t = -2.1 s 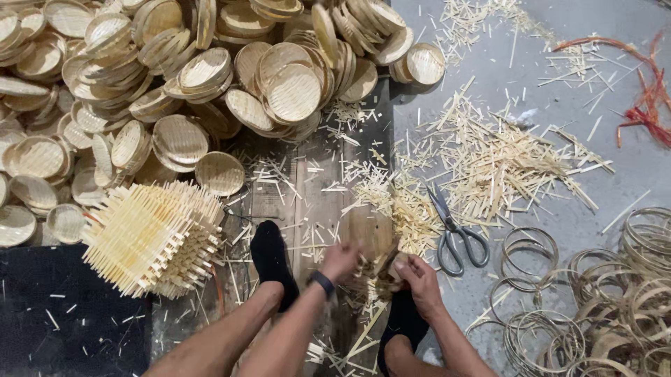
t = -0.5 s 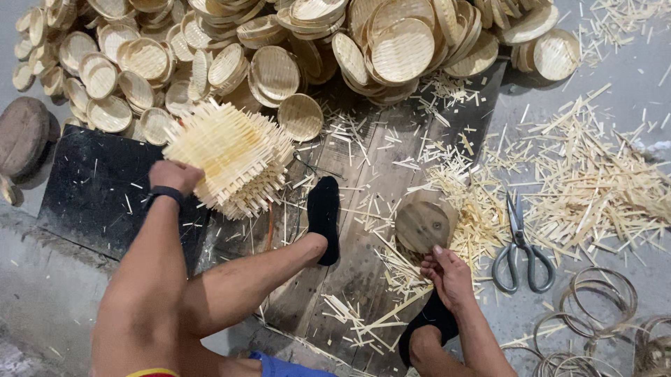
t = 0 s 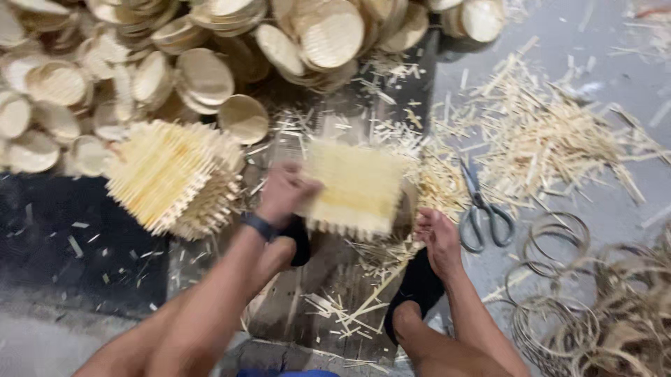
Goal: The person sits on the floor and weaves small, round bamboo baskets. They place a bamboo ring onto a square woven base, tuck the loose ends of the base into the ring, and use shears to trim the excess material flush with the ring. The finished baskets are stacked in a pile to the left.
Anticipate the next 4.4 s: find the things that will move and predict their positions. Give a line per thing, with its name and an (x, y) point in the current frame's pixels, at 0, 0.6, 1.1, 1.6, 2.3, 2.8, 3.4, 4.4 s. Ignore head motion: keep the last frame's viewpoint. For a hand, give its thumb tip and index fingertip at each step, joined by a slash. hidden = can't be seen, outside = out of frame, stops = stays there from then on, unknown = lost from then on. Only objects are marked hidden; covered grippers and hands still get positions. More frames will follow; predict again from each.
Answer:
woven bamboo base: (353, 188) (390, 208) (397, 213) stops
thin bamboo ring: (559, 238) (559, 238) (585, 244) (445, 242) (439, 339) (390, 244) (396, 275) (395, 215)
left hand: (317, 187)/(298, 170) (358, 209)/(352, 196) (336, 200)/(323, 190) (423, 193)/(431, 195) (402, 205)/(406, 257) (365, 183)/(384, 198) (399, 209)/(393, 226) (370, 203)/(368, 192)
right hand: (438, 217)/(423, 216) (409, 223)/(410, 218) (545, 246)/(557, 242) (437, 262)/(436, 250) (422, 271)/(419, 255) (456, 208)/(438, 206) (433, 215)/(435, 243) (420, 215)/(426, 212)

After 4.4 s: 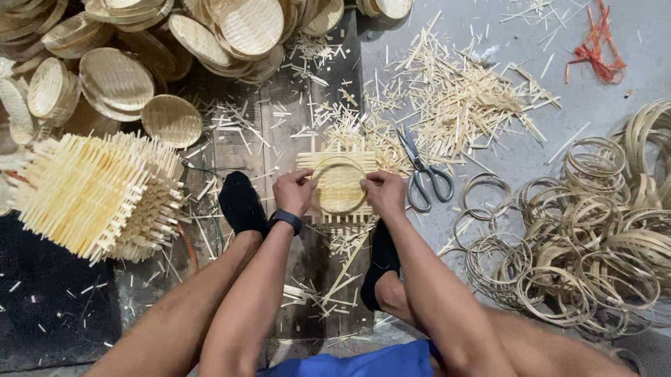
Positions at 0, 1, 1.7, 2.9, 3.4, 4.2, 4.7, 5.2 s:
large metal shears: (421, 170) (421, 170) (421, 170) (421, 170) (421, 170) (421, 170) (412, 176) (418, 213)
round wooden mold: hidden hidden hidden hidden hidden (347, 167) (348, 189) (344, 178)
woven bamboo base: (339, 185) (339, 185) (339, 185) (343, 184) (344, 179) (342, 195) (354, 198) (355, 170)
left hand: (314, 181)/(311, 172) (311, 184)/(307, 178) (310, 176)/(306, 177) (344, 162)/(339, 165) (339, 149)/(331, 165) (338, 173)/(340, 165) (336, 212)/(346, 181) (347, 193)/(348, 168)
right hand: (363, 183)/(368, 179) (361, 180)/(365, 175) (359, 182)/(363, 178) (358, 172)/(361, 182) (355, 162)/(360, 173) (481, 145)/(491, 147) (417, 207)/(431, 189) (411, 232)/(425, 229)

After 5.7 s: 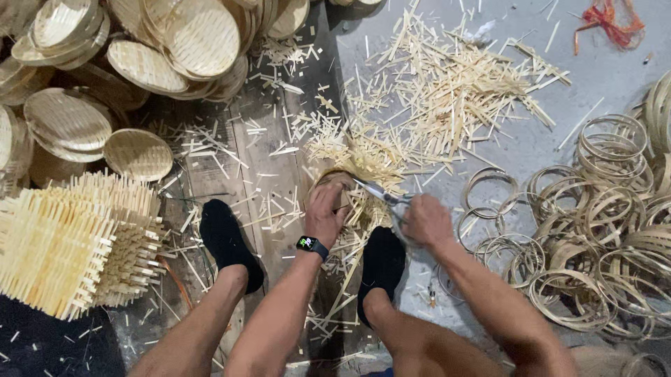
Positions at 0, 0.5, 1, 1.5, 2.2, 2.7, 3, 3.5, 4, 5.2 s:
large metal shears: (389, 200) (393, 191) (393, 188) (391, 189) (377, 184) (376, 185) (381, 187) (393, 187) (392, 185) (413, 176)
round wooden mold: (335, 191) (340, 195) (337, 195) (336, 192) (332, 193) (332, 194) (329, 197) (330, 196) (337, 201) (345, 213)
woven bamboo base: (340, 180) (342, 185) (337, 185) (336, 182) (330, 183) (329, 183) (327, 185) (330, 186) (337, 191) (345, 213)
thin bamboo ring: (335, 192) (340, 195) (335, 195) (336, 193) (332, 194) (332, 195) (329, 197) (330, 197) (337, 201) (345, 212)
left hand: (347, 210)/(339, 186) (341, 213)/(339, 184) (341, 210)/(334, 183) (347, 209)/(344, 181) (341, 209)/(344, 182) (345, 210)/(341, 185) (340, 211)/(327, 187) (338, 219)/(334, 189) (347, 221)/(346, 191) (329, 201)/(322, 198)
right hand: (405, 213)/(417, 207) (411, 199)/(421, 190) (406, 196)/(422, 186) (406, 195)/(420, 184) (394, 193)/(407, 182) (392, 197)/(406, 183) (398, 198)/(411, 185) (407, 197)/(420, 187) (400, 198)/(420, 189) (362, 194)/(364, 193)

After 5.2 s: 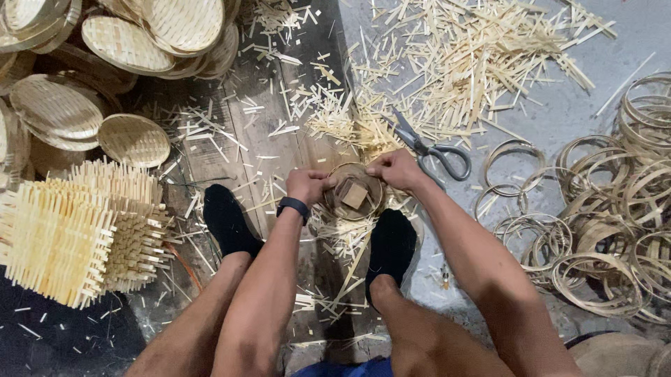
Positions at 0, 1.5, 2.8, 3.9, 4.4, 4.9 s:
round wooden mold: (351, 193) (343, 200) (347, 195) (333, 180) (331, 182) hidden
woven bamboo base: (351, 193) (344, 199) (316, 194) hidden hidden hidden
woven bamboo base: (55, 241) (55, 241) (55, 241) (73, 223) (210, 170) (330, 183)
thin bamboo ring: (351, 192) (344, 199) (316, 194) hidden hidden hidden
left hand: (334, 181)/(326, 177) (329, 210)/(320, 197) (302, 156)/(306, 169) (70, 255)/(64, 260) (170, 173)/(157, 171) (310, 189)/(297, 175)
right hand: (369, 172)/(371, 170) (368, 195)/(373, 203) (373, 195)/(360, 200) (354, 180)/(351, 181) (362, 163)/(360, 161) (360, 184)/(361, 177)

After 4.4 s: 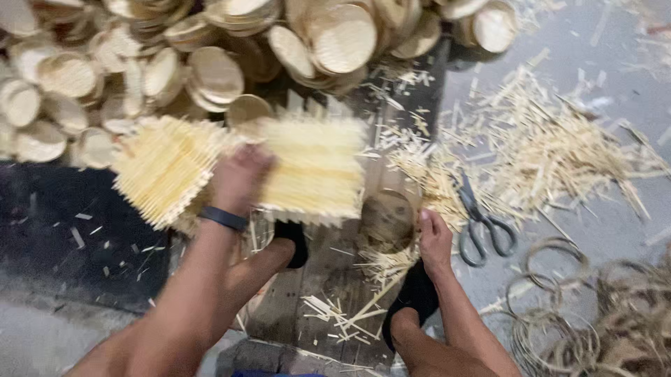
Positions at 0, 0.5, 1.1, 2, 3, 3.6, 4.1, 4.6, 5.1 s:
woven bamboo base: (311, 168) (394, 217) (400, 214) (404, 218) stops
thin bamboo ring: (557, 267) (557, 267) (557, 267) (572, 261) (448, 303) (422, 258) (404, 231) (397, 223) (398, 219)
left hand: (271, 159)/(257, 154) (363, 218)/(355, 203) (364, 217)/(358, 207) (339, 196)/(333, 189) (413, 199)/(414, 244) (411, 199)/(408, 216) (382, 185)/(388, 201) (372, 215)/(369, 208) (373, 211)/(370, 208)
right hand: (423, 212)/(419, 210) (411, 230)/(412, 224) (418, 228)/(427, 222) (577, 256)/(580, 254) (426, 255)/(423, 238) (455, 208)/(453, 234) (453, 211)/(435, 222) (426, 222)/(430, 218) (426, 219)/(430, 217)

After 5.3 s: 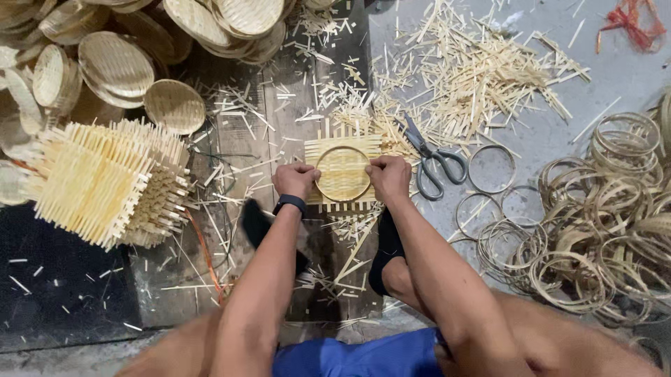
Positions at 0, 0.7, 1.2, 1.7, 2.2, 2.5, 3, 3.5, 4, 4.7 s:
large metal shears: (429, 157) (429, 157) (429, 157) (429, 157) (429, 157) (429, 157) (429, 157) (421, 174) (406, 195) (389, 176)
round wooden mold: hidden hidden hidden hidden hidden hidden (344, 154) (352, 167) (346, 164) (343, 164)
woven bamboo base: (344, 170) (344, 170) (344, 170) (351, 178) (347, 174) (348, 173) (348, 173) (362, 162) (353, 154) (346, 154)
left hand: (317, 171)/(312, 169) (318, 175)/(314, 174) (323, 165)/(317, 163) (340, 150)/(340, 151) (340, 150)/(335, 159) (326, 144)/(330, 150) (344, 177)/(351, 167) (349, 184)/(363, 156) (350, 177)/(347, 152) (349, 179)/(348, 153)
right hand: (369, 168)/(373, 162) (370, 170)/(374, 165) (365, 167)/(368, 171) (338, 209)/(337, 217) (356, 157)/(360, 164) (376, 155)/(377, 162) (460, 187)/(469, 184) (429, 197)/(436, 186) (397, 208)/(417, 201) (402, 197)/(415, 189)

